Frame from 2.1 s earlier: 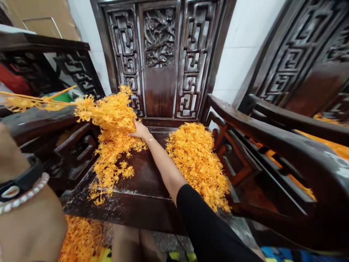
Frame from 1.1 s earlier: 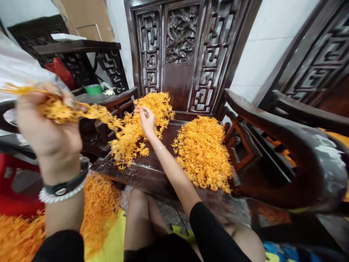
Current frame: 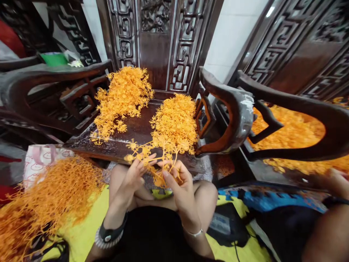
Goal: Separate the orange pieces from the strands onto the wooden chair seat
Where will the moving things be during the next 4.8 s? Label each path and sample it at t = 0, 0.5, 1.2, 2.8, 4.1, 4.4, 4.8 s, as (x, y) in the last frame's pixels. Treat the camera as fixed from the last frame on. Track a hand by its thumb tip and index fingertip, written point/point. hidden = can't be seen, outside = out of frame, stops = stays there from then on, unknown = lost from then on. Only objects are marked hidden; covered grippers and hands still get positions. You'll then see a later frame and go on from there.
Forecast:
orange plastic flower strand: (155, 162) (157, 179) (147, 203) (163, 218) (150, 210) (163, 217) (174, 187)
left hand: (145, 175)/(150, 157) (136, 171)/(135, 170) (120, 180)/(124, 185) unknown
right hand: (163, 172)/(173, 179) (191, 189)/(198, 200) (199, 196)/(202, 202) (172, 213)/(172, 228) (156, 211)/(161, 228) (176, 204)/(174, 219) (190, 184)/(184, 195)

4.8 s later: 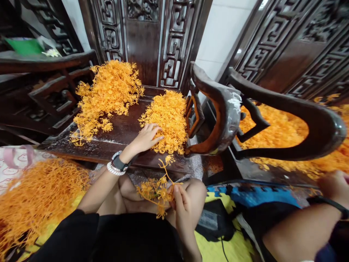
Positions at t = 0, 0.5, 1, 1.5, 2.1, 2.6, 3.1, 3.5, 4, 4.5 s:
orange plastic flower strand: (159, 189) (155, 196) (140, 222) (155, 185) (155, 180) (138, 189) (138, 197) (165, 184) (165, 182) (161, 188)
left hand: (163, 136)/(163, 132) (159, 163)/(153, 171) (63, 142)/(77, 167) (154, 133)/(156, 135) (160, 176)/(166, 165) (127, 162)/(131, 173) unknown
right hand: (176, 186)/(170, 197) (163, 192)/(162, 207) (147, 231)/(152, 245) (163, 191)/(159, 189) (161, 183)/(159, 182) (136, 201)/(132, 193) (150, 204)/(142, 215) (181, 180)/(173, 185) (182, 174)/(175, 178) (171, 178)/(166, 183)

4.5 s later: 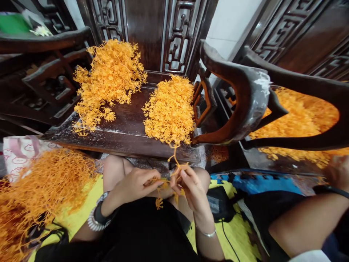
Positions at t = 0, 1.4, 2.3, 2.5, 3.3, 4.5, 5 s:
orange plastic flower strand: (170, 178) (160, 181) (157, 169) (160, 181) (157, 178) (147, 197) (159, 189)
left hand: (160, 181)/(158, 184) (150, 173)/(156, 172) (158, 173)/(158, 178) (157, 174)/(158, 173) (159, 177)/(159, 184) (143, 167)/(135, 189) (156, 174)/(159, 179)
right hand: (182, 169)/(176, 173) (145, 199)/(144, 186) (183, 179)/(179, 172) (162, 182)/(162, 171) (161, 174)/(161, 177) (178, 187)/(174, 195) (168, 178)/(176, 178)

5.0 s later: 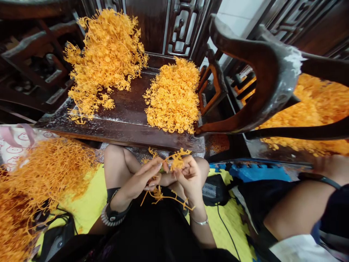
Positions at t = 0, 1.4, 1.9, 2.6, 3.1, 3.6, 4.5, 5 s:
orange plastic flower strand: (165, 178) (162, 185) (169, 194) (153, 186) (152, 178) (147, 173) (161, 184) (177, 172)
left hand: (162, 164)/(164, 169) (169, 179)/(167, 192) (167, 199)/(164, 213) (142, 169)/(138, 184) (140, 162)/(135, 177) (125, 146)/(118, 155) (140, 194)/(161, 168) (140, 161)/(137, 154)
right hand: (174, 167)/(182, 168) (191, 145)/(187, 169) (208, 149)/(216, 184) (191, 105)/(192, 125) (180, 91)/(182, 86) (157, 181)/(141, 164) (164, 172)/(163, 172) (177, 165)/(175, 165)

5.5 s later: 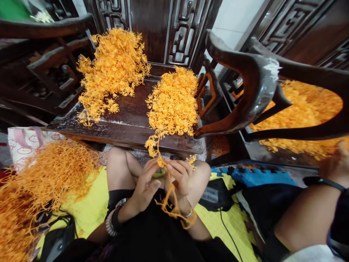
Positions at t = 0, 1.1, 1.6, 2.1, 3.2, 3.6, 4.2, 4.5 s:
orange plastic flower strand: (168, 178) (153, 203) (164, 204) (168, 205) (167, 197) (164, 212) (142, 182) (145, 169)
left hand: (159, 181)/(166, 165) (162, 185)/(153, 197) (154, 206)/(143, 218) (150, 209)/(138, 223) (166, 191)/(160, 214) (159, 208)/(149, 235) (134, 171)/(134, 186) (133, 159)/(134, 173)
right hand: (164, 170)/(161, 165) (197, 147)/(187, 171) (261, 171)/(227, 190) unknown

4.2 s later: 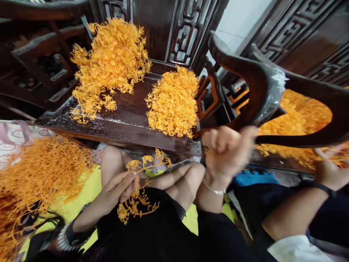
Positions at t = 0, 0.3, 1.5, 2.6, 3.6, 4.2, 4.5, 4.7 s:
orange plastic flower strand: (142, 186) (145, 173) (144, 199) (159, 168) (146, 183) (139, 181) (149, 185) (130, 167)
left hand: (134, 174)/(133, 189) (133, 162)/(133, 177) (141, 183)/(134, 202) (155, 163)/(152, 176) (146, 186)/(137, 199) (145, 173)/(136, 188) (142, 177)/(134, 194) (126, 170)/(123, 185)
right hand: (234, 114)/(229, 140) (175, 95)/(180, 100) (234, 158)/(197, 173) (177, 143)/(173, 159) (144, 190)/(154, 193) (145, 170)/(153, 179) unknown

